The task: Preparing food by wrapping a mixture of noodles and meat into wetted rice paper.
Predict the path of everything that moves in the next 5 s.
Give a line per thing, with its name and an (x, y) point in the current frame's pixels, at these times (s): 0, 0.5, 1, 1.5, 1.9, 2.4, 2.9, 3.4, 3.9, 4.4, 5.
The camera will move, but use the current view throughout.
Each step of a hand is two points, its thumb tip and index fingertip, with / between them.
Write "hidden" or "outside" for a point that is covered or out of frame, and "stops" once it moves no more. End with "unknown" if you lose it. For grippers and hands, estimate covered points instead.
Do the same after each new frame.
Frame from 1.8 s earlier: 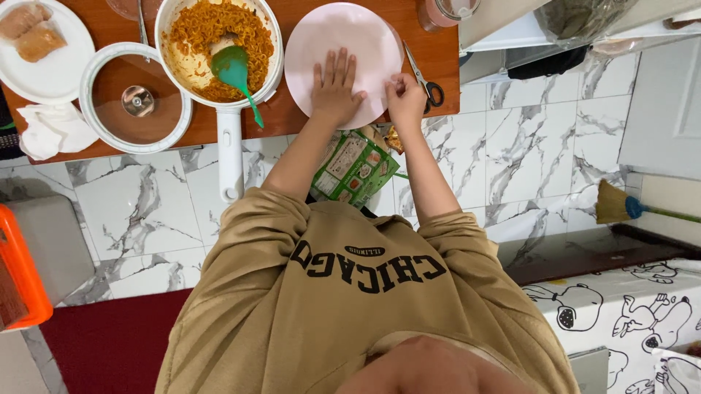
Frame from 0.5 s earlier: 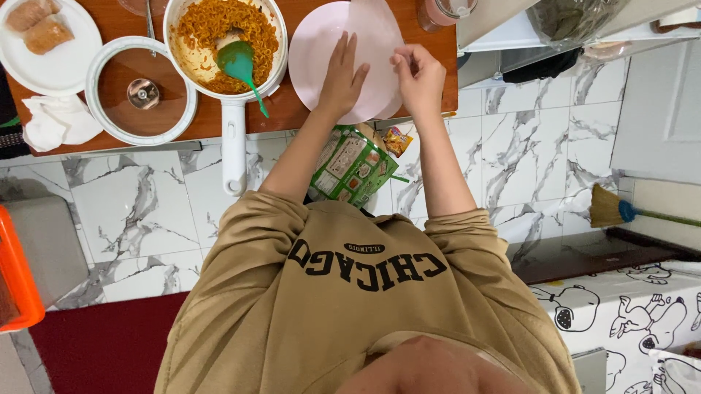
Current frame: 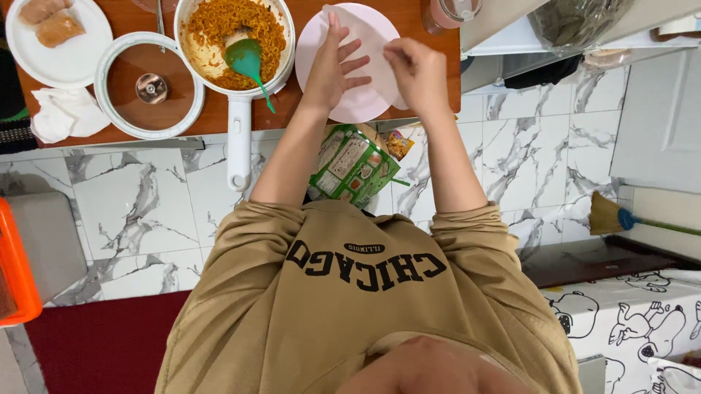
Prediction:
translucent round rice paper sheet: (367, 57) (349, 58) (343, 55) (350, 59) (356, 65) (359, 65) (356, 64) (354, 66) (351, 67) (353, 67) (362, 65)
left hand: (333, 24)/(346, 28) (337, 49)/(338, 30) (327, 38)/(335, 16) (320, 64)/(304, 29) (322, 59)/(304, 16) (362, 82)/(355, 50) (364, 91)/(352, 55) (365, 89)/(347, 53) (377, 94)/(368, 61) (379, 106)/(372, 78) (381, 128)/(377, 80)
right hand: (388, 53)/(388, 46) (377, 71)/(376, 65) (381, 72)/(366, 67) (393, 71)/(400, 58) (399, 74)/(409, 62) (395, 78)/(407, 64) (393, 82)/(408, 57) (389, 86)/(400, 66) (387, 88)/(399, 66) (390, 78)/(397, 78) (403, 60)/(404, 62)

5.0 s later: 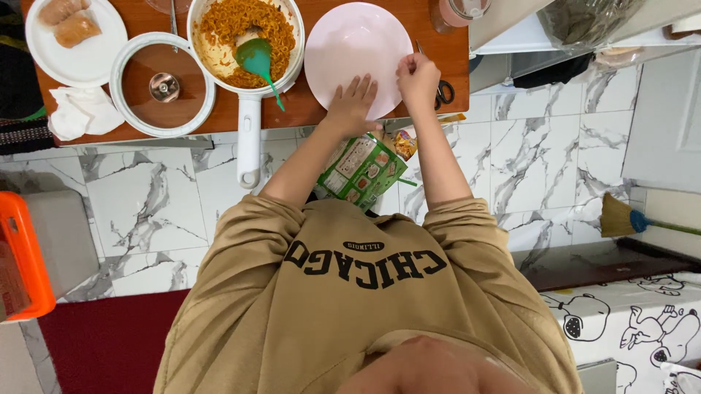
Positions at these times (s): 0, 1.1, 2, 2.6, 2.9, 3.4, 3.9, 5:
translucent round rice paper sheet: (360, 66) (365, 55) (354, 33) (357, 20) (358, 24) (358, 25) (356, 26) (343, 27)
left hand: (379, 128)/(375, 81) (337, 73)/(345, 58) (315, 5)/(319, 4) outside (304, 3)/outside (305, 15)/(304, 10) (301, 19)/(298, 15) (283, 23)/(281, 22)
right hand: (401, 61)/(402, 63) (402, 29)/(398, 29) (402, 37)/(407, 33) (404, 35)/(406, 34) (409, 28)/(410, 25) (415, 28)/(415, 26) (414, 25)/(415, 23) (401, 27)/(404, 24)

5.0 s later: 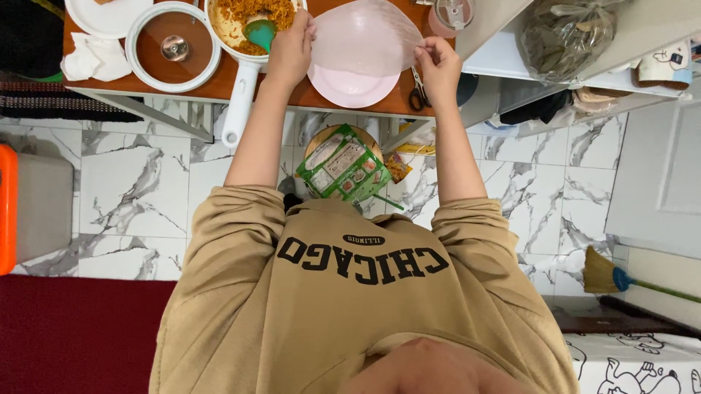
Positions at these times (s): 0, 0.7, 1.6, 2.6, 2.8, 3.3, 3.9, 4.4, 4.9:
translucent round rice paper sheet: (365, 38) (343, 51) (324, 31) (158, 25) (157, 27) (157, 44) (167, 56) (157, 55) (160, 60)
left hand: (312, 26)/(310, 24) (292, 26)/(290, 27) (243, 6)/outside (74, 3)/outside (95, 11)/outside (113, 51)/(107, 21) (107, 57)/(116, 31) (102, 55)/(109, 21) (107, 57)/(107, 17)
right hand: (416, 47)/(419, 45) (402, 47)/(403, 44) (387, 14)/(385, 8) (209, 7)/outside (207, 12)/(197, 2) (186, 59)/(176, 52) (195, 68)/(205, 67) (182, 62)/(186, 64) (187, 72)/(197, 59)

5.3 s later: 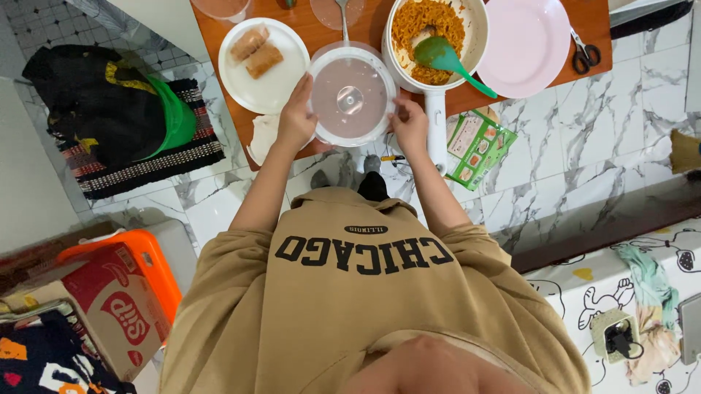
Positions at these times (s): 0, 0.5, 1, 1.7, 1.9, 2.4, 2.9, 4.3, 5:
translucent round rice paper sheet: (349, 98) (352, 95) (360, 86) (370, 85) (366, 87) (356, 84) stops
green plastic serving spoon: (450, 62) (450, 62) (450, 62) (450, 62) (450, 62) (451, 47) (443, 5) (464, 47) (452, 51)
left hand: (314, 114)/(308, 73) (319, 112)/(313, 84) (332, 122)/(323, 96) (340, 110)/(335, 87) (343, 104)/(337, 82) (376, 79)/(370, 81) (409, 75)/(402, 77) (483, 111)/(454, 105) (481, 111)/(459, 101)
right hand: (389, 115)/(395, 97) (395, 114)/(401, 102) (396, 121)/(416, 104) (416, 120)/(431, 99) (446, 101)/(456, 84) (490, 72)/(493, 48) outside (515, 50)/(514, 39) (492, 50)/(488, 47)

